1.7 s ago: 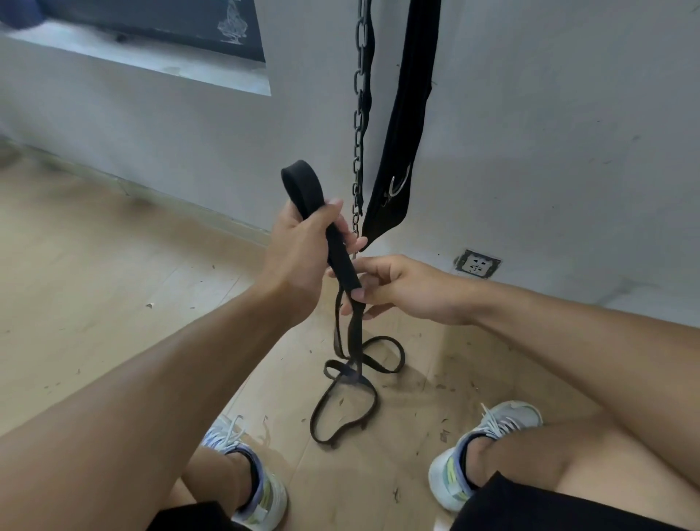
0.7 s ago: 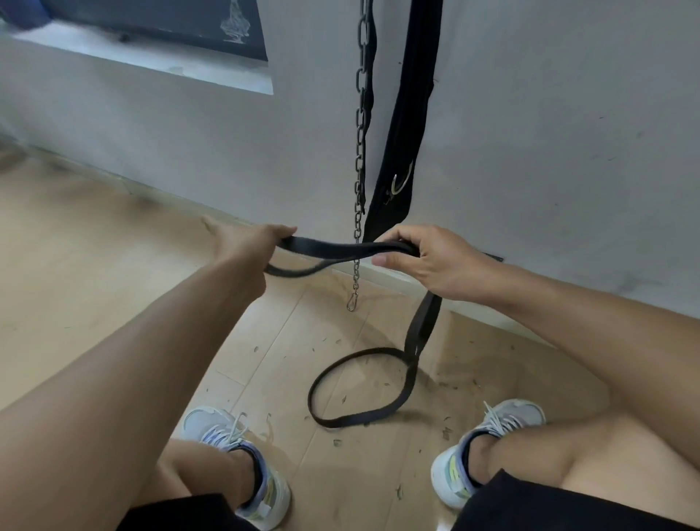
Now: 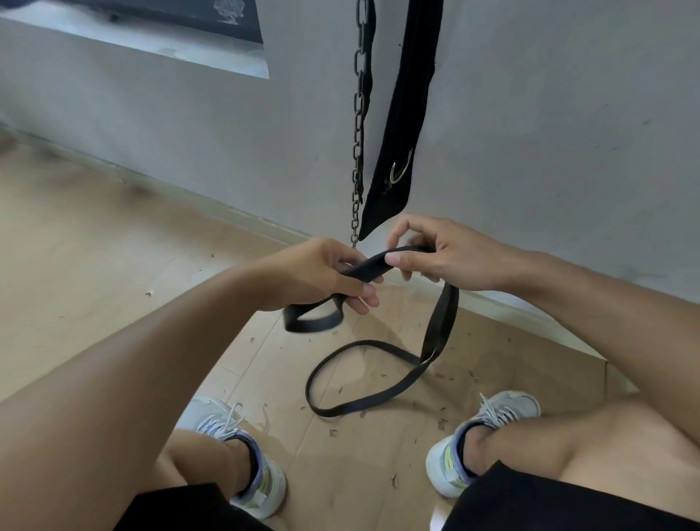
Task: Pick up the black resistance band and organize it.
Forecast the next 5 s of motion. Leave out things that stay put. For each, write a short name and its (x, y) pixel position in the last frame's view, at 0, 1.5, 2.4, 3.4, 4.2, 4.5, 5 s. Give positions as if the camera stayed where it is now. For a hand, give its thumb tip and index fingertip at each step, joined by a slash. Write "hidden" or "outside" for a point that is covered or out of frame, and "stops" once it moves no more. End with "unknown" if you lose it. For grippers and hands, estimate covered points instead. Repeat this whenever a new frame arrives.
black resistance band: (446, 301) (405, 260) (384, 256) (375, 257) (384, 255) (373, 215) (397, 241)
left hand: (370, 293)/(378, 286) (374, 201)/(352, 229) (388, 270)/(361, 282) (363, 226)/(343, 244) (392, 214)/(365, 259) (352, 189)/(354, 229) (390, 221)/(371, 257)
right hand: (387, 256)/(386, 253) (380, 284)/(387, 278) (368, 288)/(386, 250) (364, 292)/(380, 284) (356, 259)/(357, 212) (383, 277)/(400, 277) (371, 270)/(390, 259)

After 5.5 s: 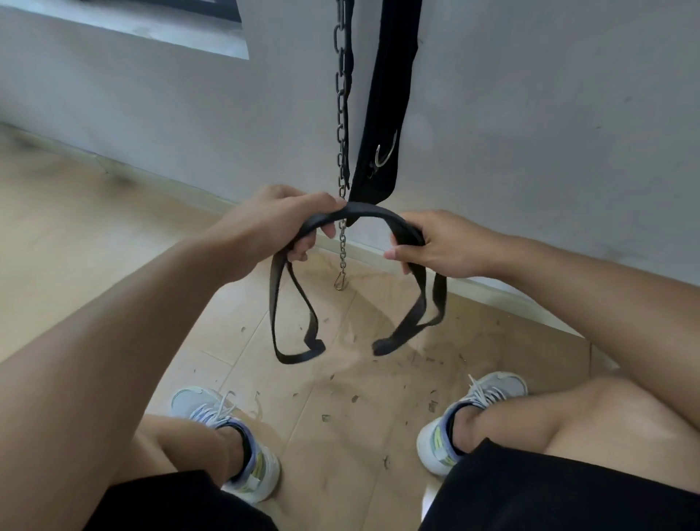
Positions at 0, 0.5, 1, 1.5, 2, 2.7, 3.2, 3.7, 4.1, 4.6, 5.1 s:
black resistance band: (361, 210) (380, 240) (368, 255) (374, 246) (345, 236) (308, 213) (296, 220) (299, 229) (306, 230) (333, 241) (356, 239)
left hand: (342, 199)/(332, 236) (379, 219)/(368, 246) (389, 232)/(354, 264) (378, 222)/(352, 255) (343, 209)/(310, 226) (290, 195)/(263, 220) (266, 208)/(249, 226) (275, 216)/(241, 238) (280, 216)/(250, 239) (349, 215)/(309, 244) (374, 207)/(339, 242)
right hand: (383, 253)/(400, 254) (358, 259)/(368, 246) (355, 290)/(385, 258) (363, 276)/(364, 256) (421, 279)/(419, 290) (454, 221)/(449, 215) (455, 265)/(452, 262) (489, 230)/(485, 229) (497, 229)/(485, 222) (469, 305)/(460, 296) (331, 255)/(328, 237)

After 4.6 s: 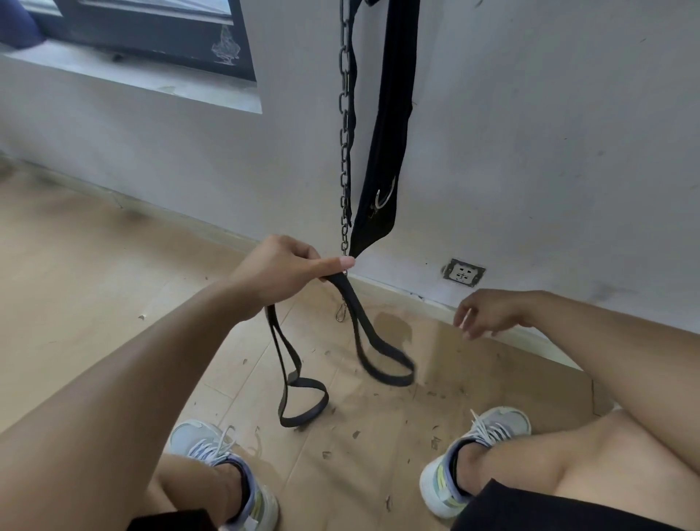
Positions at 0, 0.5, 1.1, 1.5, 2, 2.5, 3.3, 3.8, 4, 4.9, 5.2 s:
black resistance band: (337, 279) (358, 277) (367, 230) (364, 227) (370, 247) (372, 245) (352, 255) (360, 260) (375, 274) (360, 303) (357, 303)
left hand: (352, 256)/(314, 281) (374, 249)/(342, 279) (367, 265)/(356, 250) (368, 261)/(360, 242) (392, 262)/(384, 224) (405, 260)/(398, 200) (279, 186)/(272, 164) (276, 190)/(269, 167) (284, 193)/(284, 177) (359, 331)/(358, 300) (358, 326)/(352, 311)
right hand: (467, 338)/(458, 330) (335, 292)/(332, 275) (389, 232)/(379, 224) (394, 231)/(385, 222) (370, 317)/(358, 287) (333, 337)/(335, 316) (370, 293)/(374, 275) (382, 294)/(377, 283) (381, 298)/(387, 297) (365, 329)/(365, 299) (361, 329)/(365, 306)

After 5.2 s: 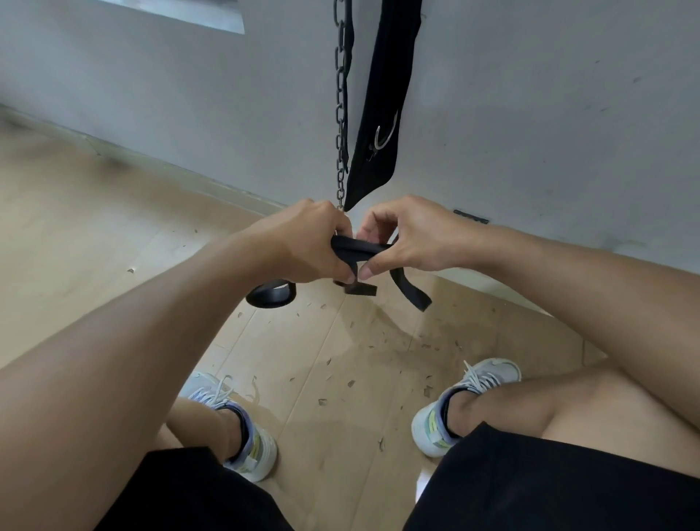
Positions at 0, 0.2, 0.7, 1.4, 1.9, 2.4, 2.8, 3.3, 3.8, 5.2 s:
black resistance band: (353, 250) (351, 247) (351, 239) (347, 228) (347, 240) (348, 240) (350, 236) (349, 223) (357, 214) (366, 228)
left hand: (354, 274)/(348, 258) (354, 281)/(343, 257) (366, 277)/(344, 246) (360, 266)/(360, 234) (355, 288)/(360, 247) (357, 278)/(366, 249) (353, 261)/(369, 213) (342, 246)/(356, 207) (360, 230)/(370, 191) (390, 258)/(368, 240)
right hand: (357, 277)/(362, 253) (355, 274)/(362, 247) (356, 252)/(354, 234) (352, 234)/(352, 216) (356, 237)/(358, 223) (349, 254)/(356, 227) (366, 255)/(365, 240) (387, 241)/(394, 229) (378, 280)/(365, 238) (367, 184)/(363, 201)

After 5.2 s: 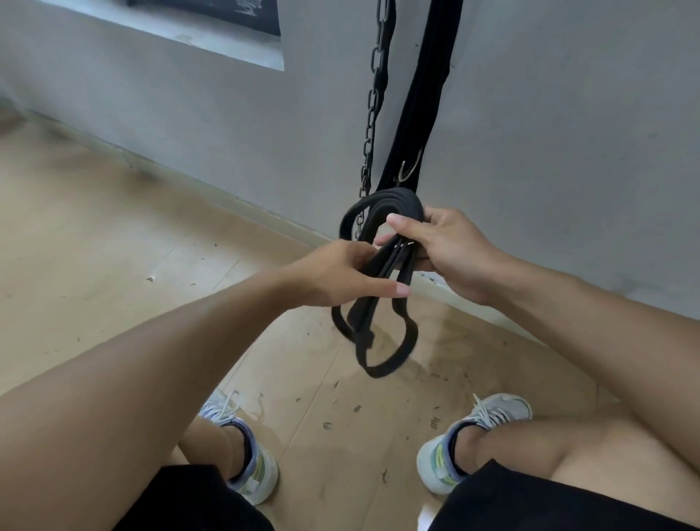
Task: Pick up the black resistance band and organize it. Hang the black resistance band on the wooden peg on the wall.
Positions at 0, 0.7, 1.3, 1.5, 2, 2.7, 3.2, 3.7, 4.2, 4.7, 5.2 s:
black resistance band: (388, 257) (398, 247) (387, 256) (378, 269) (397, 234) outside hidden hidden hidden hidden hidden
left hand: (411, 288)/(388, 268) (417, 271)/(401, 257) (385, 271)/(390, 267) (367, 275)/(373, 272) (394, 248)/(403, 238) (612, 59)/(609, 21) unknown
right hand: (393, 216)/(386, 231) (421, 213)/(404, 227) (405, 246)/(386, 275) (390, 288)/(410, 317) (393, 259)/(398, 240) outside unknown

